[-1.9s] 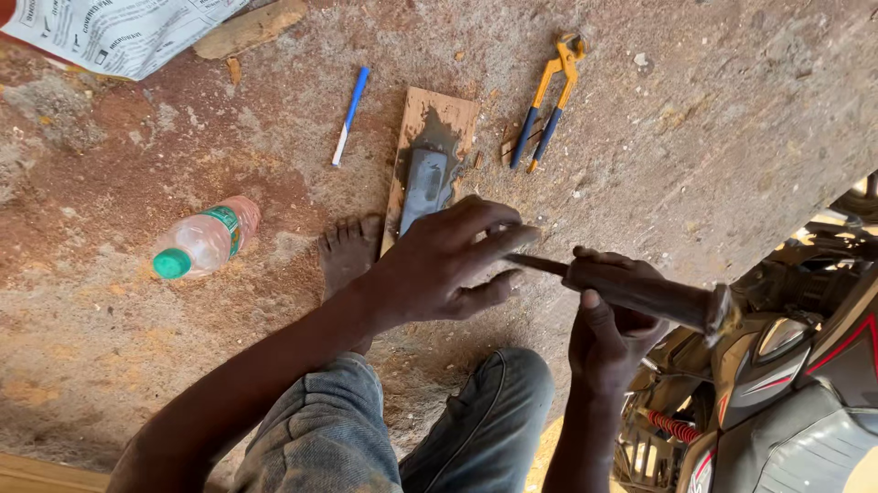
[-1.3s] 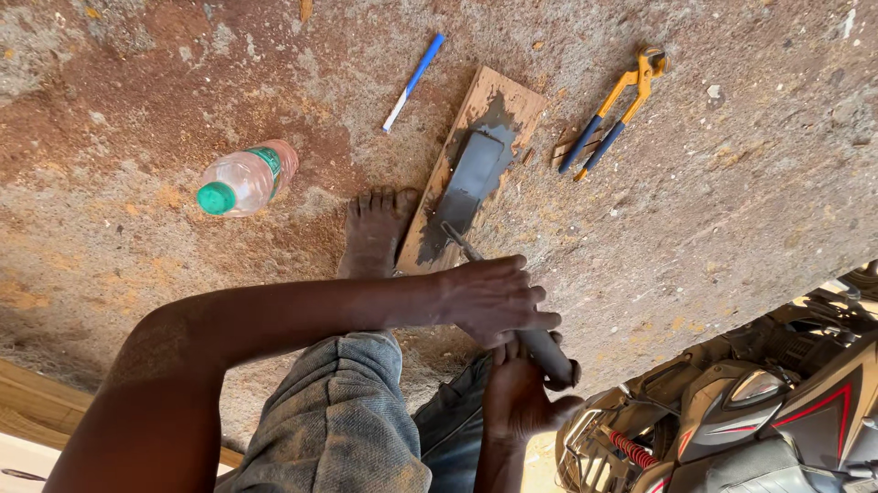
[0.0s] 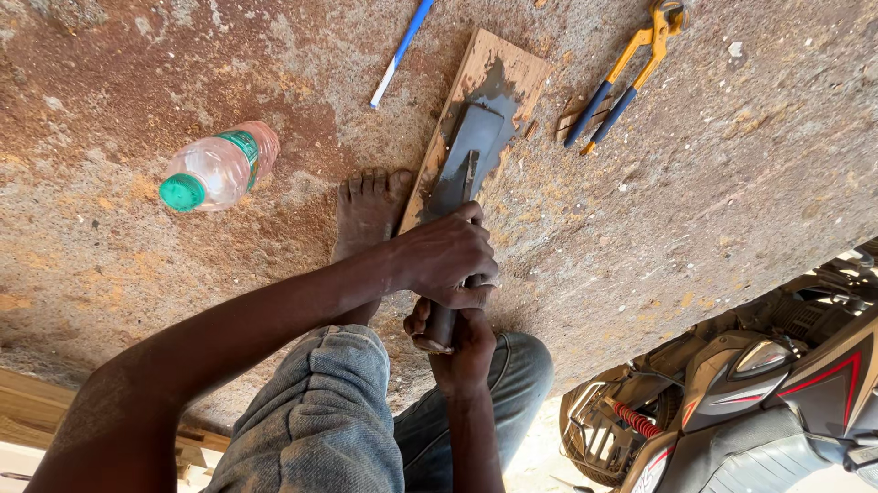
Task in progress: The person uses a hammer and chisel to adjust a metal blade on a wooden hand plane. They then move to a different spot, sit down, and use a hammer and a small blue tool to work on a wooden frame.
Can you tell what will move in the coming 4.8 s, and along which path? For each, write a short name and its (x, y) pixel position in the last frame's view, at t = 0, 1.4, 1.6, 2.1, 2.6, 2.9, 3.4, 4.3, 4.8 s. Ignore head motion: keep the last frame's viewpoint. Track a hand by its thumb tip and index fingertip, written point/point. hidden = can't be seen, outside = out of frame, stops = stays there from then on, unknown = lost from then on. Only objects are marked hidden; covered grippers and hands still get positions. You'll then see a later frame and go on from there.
chisel with dark handle: (454, 249) (447, 238) (450, 234) (453, 228) (452, 224) (449, 221) (451, 221) (435, 263) (449, 246)
left hand: (483, 300)/(461, 285) (478, 282)/(460, 268) (477, 284)/(464, 266) (476, 313)/(482, 266) (456, 339)/(481, 285) (450, 338)/(472, 281) (458, 332)/(475, 282) (470, 319)/(439, 305) (484, 298)/(460, 285)
right hand: (467, 298)/(436, 297) (461, 274)/(427, 273) (460, 273)/(432, 267) (457, 277)/(432, 268) (455, 271)/(437, 259) (461, 257)/(437, 248) (465, 258)/(437, 248) (455, 304)/(429, 279) (469, 283)/(436, 276)

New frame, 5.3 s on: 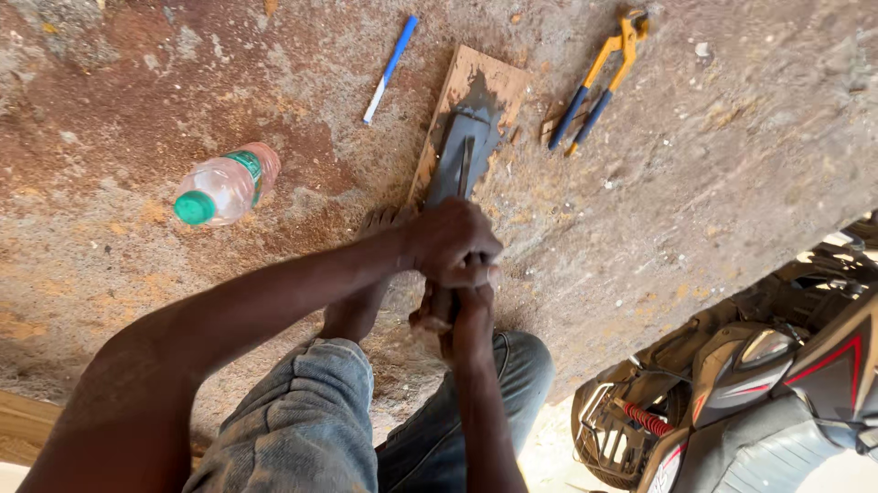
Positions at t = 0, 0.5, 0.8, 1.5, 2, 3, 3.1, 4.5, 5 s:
chisel with dark handle: (451, 236) (458, 226) (442, 269) (442, 299) (437, 305) (455, 223) (448, 258) (440, 305) (443, 288)
left hand: (488, 284)/(461, 269) (493, 268)/(466, 256) (485, 312)/(457, 294) (480, 335)/(453, 315) (478, 339)/(452, 319) (495, 275)/(467, 259) (490, 296)/(462, 279) (485, 330)/(457, 311) (485, 325)/(457, 306)
right hand: (461, 274)/(437, 288) (469, 267)/(447, 264) (464, 306)/(433, 298) (458, 319)/(436, 310) (457, 324)/(437, 313) (464, 265)/(444, 267) (461, 288)/(442, 285) (458, 325)/(447, 305) (453, 316)/(442, 301)

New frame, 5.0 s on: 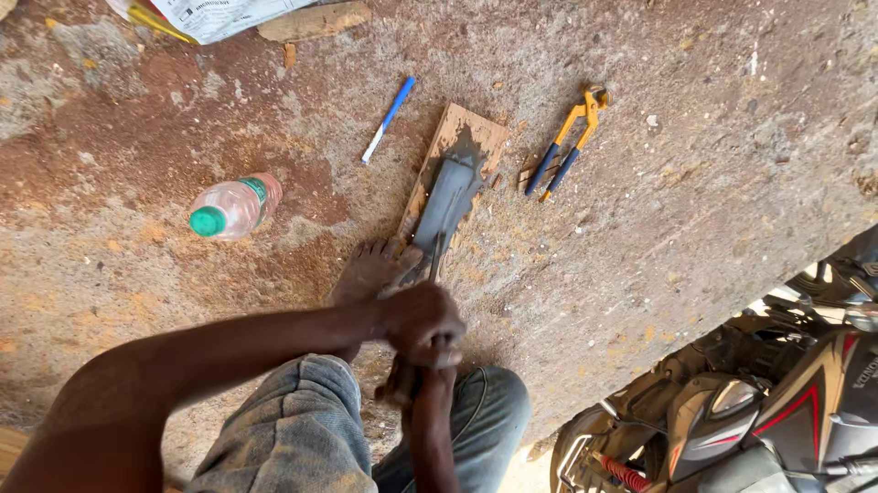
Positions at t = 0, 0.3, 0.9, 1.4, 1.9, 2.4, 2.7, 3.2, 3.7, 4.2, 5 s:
chisel with dark handle: (421, 319) (437, 297) (424, 302) (431, 273) (438, 273) (449, 271) (464, 305) (442, 321) (477, 340) (501, 298) (507, 261)
left hand: (459, 355)/(434, 336) (466, 338)/(441, 320) (466, 332)/(442, 319) (461, 319)/(438, 305) (469, 313)/(445, 297) (493, 299)/(471, 288) (456, 234)/(463, 219) (434, 230)/(440, 226) (430, 167)/(431, 175) (463, 217)/(443, 140) (424, 223)/(435, 165)
right hand: (430, 347)/(420, 332) (439, 329)/(425, 321) (436, 329)/(416, 325) (436, 309)/(416, 313) (446, 304)/(422, 308) (462, 294)/(443, 292) (455, 344)/(469, 303) (440, 367)/(446, 309) (468, 389)/(467, 328) (499, 306)/(482, 307) (504, 262)/(493, 267)

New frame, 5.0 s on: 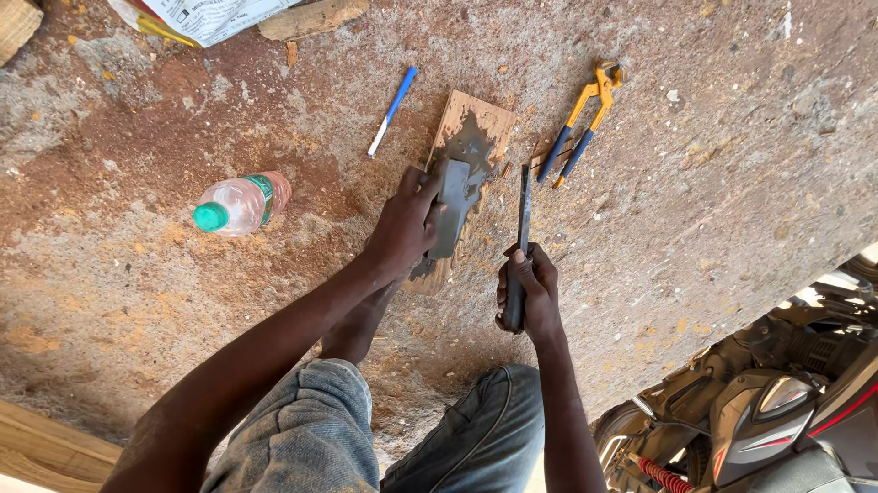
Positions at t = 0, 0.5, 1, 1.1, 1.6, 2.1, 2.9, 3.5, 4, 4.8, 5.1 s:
chisel with dark handle: (521, 249) (498, 230) (501, 209) (504, 205) (534, 227) (514, 215) (529, 202) (516, 216) (513, 241) (519, 213) (525, 204)
grey sharpening stone: (446, 208) (449, 205) (448, 198) (450, 197) (458, 188) (460, 190) (457, 173) stops
left hand: (435, 214)/(442, 154) (443, 214)/(448, 155) (451, 195)/(444, 129) (449, 192)/(443, 123) (468, 222)/(428, 142) (474, 214)/(446, 144) (563, 207)/(560, 115) (548, 227)/(549, 132) (538, 246)/(539, 157) (551, 225)/(552, 135) (554, 211)/(565, 115)
right hand: (518, 251)/(507, 256) (457, 242)/(482, 235) (455, 212)/(485, 212) (457, 205)/(485, 206) (527, 234)/(526, 236) (514, 230)/(523, 213) (528, 222)/(536, 213) (522, 234)/(524, 217) (515, 252)/(516, 239) (519, 227)/(519, 215) (518, 223)/(524, 217)

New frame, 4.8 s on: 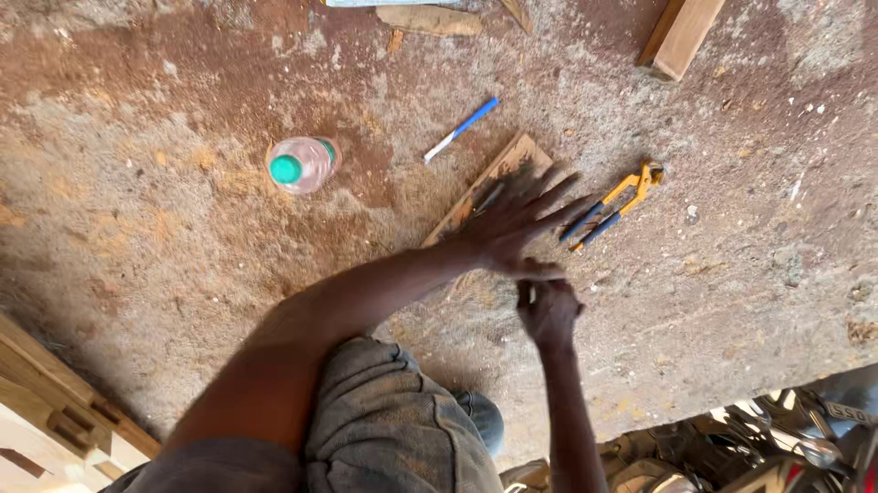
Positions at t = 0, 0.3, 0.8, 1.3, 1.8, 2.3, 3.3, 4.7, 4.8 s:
chisel with dark handle: (530, 263) (537, 256) (538, 253) (545, 258) (528, 272) (514, 284) (495, 319) (489, 297) (489, 297)
left hand: (559, 285)/(587, 209) (567, 275)/(605, 197) (581, 262)/(613, 182) (580, 265)/(612, 184) (557, 292)/(594, 214) (541, 300)/(575, 226) (529, 285)/(529, 267) (491, 228)/(497, 254) (491, 227)/(498, 254)
right hand: (522, 273)/(525, 263) (520, 269)/(526, 265) (526, 267)/(525, 267) (531, 268)/(535, 267) (521, 279)/(522, 282) (509, 293)/(512, 282) (518, 316)/(475, 314) (476, 301)/(478, 295) (477, 301)/(479, 295)

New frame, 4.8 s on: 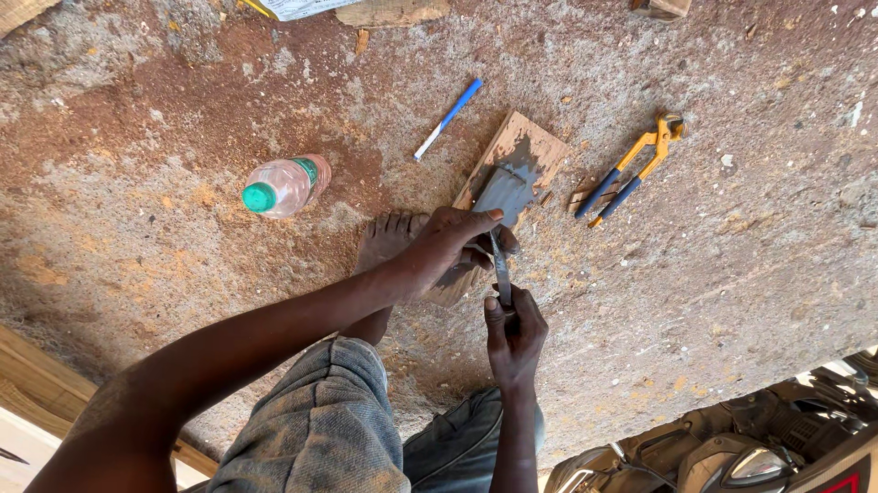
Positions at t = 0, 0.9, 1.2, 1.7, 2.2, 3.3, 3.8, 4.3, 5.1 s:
chisel with dark handle: (503, 292) (553, 398) (609, 404) outside outside (255, 170) outside hidden hidden
grey sharpening stone: (498, 205) (498, 205) (498, 205) (498, 205) (507, 198) (80, 491) outside outside outside
small stained wooden board: (495, 207) (495, 207) (495, 207) (495, 207) (493, 195) (125, 414) outside outside outside
blue and white pen: (449, 119) (452, 124) (473, 168) outside (478, 184) outside outside outside outside
plastic bottle with green cap: (287, 186) (287, 186) (287, 186) (287, 186) (287, 186) (305, 183) (205, 221) outside hidden
left hand: (492, 218)/(506, 244) (460, 118)/(438, 100) (464, 175)/(461, 167) outside (543, 211)/(453, 130) outside outside outside outside
right hand: (491, 297)/(495, 290) (583, 410)/(543, 388) (633, 413)/(595, 393) outside outside (190, 201)/(250, 167) outside/(10, 207) unknown

